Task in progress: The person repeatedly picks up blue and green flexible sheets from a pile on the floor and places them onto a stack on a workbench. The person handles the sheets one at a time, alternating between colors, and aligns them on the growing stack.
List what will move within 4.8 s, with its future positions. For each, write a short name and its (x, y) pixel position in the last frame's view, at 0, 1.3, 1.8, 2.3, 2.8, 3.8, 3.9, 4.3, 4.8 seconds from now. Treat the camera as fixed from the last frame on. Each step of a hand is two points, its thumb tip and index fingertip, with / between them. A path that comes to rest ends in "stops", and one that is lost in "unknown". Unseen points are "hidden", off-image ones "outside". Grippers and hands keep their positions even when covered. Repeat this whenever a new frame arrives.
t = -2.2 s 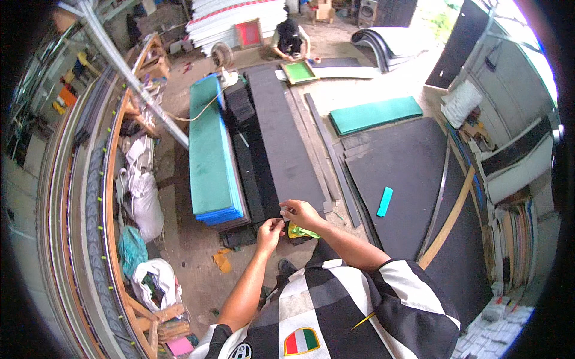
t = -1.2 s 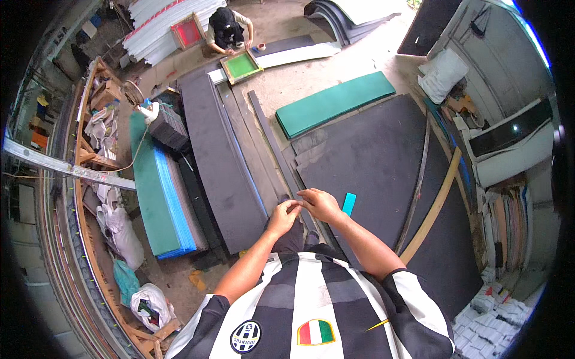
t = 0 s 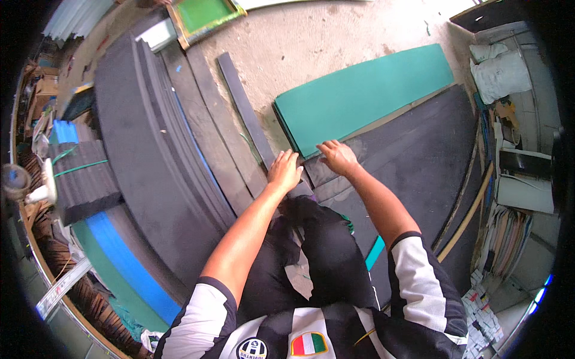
long green flexible sheet: (368, 95) (361, 96) (364, 95) (360, 97) (336, 104) (320, 122) (320, 135) (297, 224) (230, 331)
left hand: (301, 169)/(296, 153) (305, 143)/(303, 141) (311, 145)/(310, 136) (297, 136)/(300, 127) (233, 149)/(241, 142) (196, 207)/(205, 190) (189, 232)/(196, 214) outside/(193, 352) outside
right hand: (322, 162)/(319, 146) (325, 147)/(320, 133) (327, 140)/(322, 132) (325, 130)/(320, 121) (347, 130)/(343, 121) (376, 113)/(384, 106) (383, 114)/(391, 106) (396, 115)/(399, 92) (243, 227)/(232, 183)

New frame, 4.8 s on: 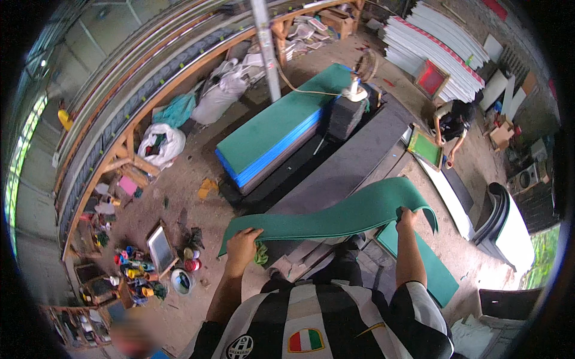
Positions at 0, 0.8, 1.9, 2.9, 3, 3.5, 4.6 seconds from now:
long green flexible sheet: (346, 215) (252, 225) (196, 129) (193, 123) (196, 125) (241, 125) (280, 121)
left hand: (251, 241)/(260, 231) (187, 274)/(192, 268) (174, 107)/(190, 116) (215, 93)/(218, 105) (220, 93)/(223, 106) (248, 90)/(244, 100) (266, 119)/(267, 123)
right hand: (401, 209)/(409, 202) (307, 192)/(316, 182) (209, 135)/(225, 124) (179, 130)/(206, 126) (178, 141)/(205, 145) (188, 179)/(188, 181) (222, 167)/(227, 174)

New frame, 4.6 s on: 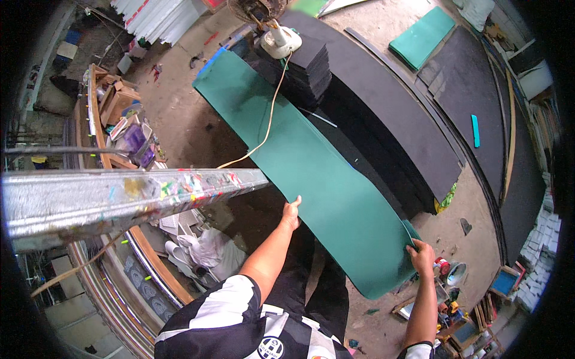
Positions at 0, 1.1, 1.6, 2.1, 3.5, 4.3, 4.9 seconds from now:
long green flexible sheet: (310, 171) (296, 159) (288, 155) (294, 167) (295, 168) (272, 107) (272, 107)
left hand: (300, 194)/(301, 194) (271, 162)/(268, 170) (258, 158)/(252, 163) (257, 153)/(254, 160) (323, 219)/(320, 231) (274, 227)/(276, 227) (191, 219)/(203, 217)
right hand: (408, 248)/(413, 239) (377, 199)/(380, 192) (374, 193)/(378, 187) (376, 210)/(379, 205) (370, 212)/(377, 200) (299, 240)/(301, 219) (193, 220)/(202, 201)

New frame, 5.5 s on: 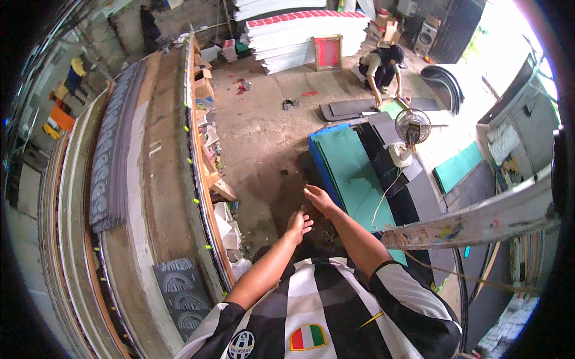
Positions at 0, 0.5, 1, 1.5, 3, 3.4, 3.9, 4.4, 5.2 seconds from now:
left hand: (303, 207)/(306, 210) (307, 175)/(310, 187) (314, 160)/(310, 177) (320, 158)/(313, 176) (332, 169)/(329, 173) (338, 177)/(337, 182) (345, 255)/(342, 257) (362, 321)/(360, 320) outside/(398, 356)
right hand: (304, 190)/(307, 186) (326, 164)/(329, 165) (347, 162)/(353, 166) (355, 163)/(366, 167) (340, 164)/(351, 164) (336, 177)/(351, 179) (345, 257)/(358, 264) (357, 325)/(366, 331) outside

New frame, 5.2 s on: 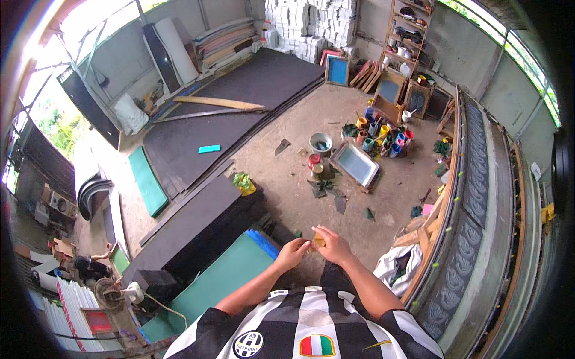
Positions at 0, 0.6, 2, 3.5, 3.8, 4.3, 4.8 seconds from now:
left hand: (308, 243)/(308, 243) (308, 174)/(311, 179) (210, 111)/(211, 115) (162, 194)/(165, 197) (174, 205)/(177, 208) (174, 205)/(177, 205) (156, 196)/(160, 195)
right hand: (311, 245)/(314, 228) (312, 170)/(310, 157) (210, 106)/(202, 105) (162, 191)/(159, 191) (172, 203)/(167, 203) (171, 202)/(169, 203) (158, 192)/(157, 192)

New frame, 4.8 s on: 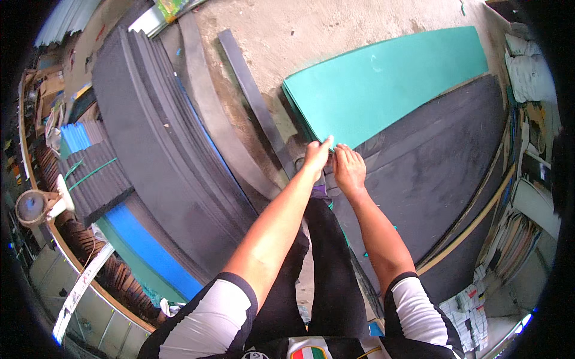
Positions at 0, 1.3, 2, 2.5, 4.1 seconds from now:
long green flexible sheet: (386, 83) (310, 209) (231, 355) outside outside
left hand: (331, 137)/(330, 145) (269, 280)/(237, 252) outside outside outside
right hand: (335, 156)/(337, 149) (296, 237)/(287, 227) (255, 331)/(251, 323) (290, 320)/(285, 309) outside

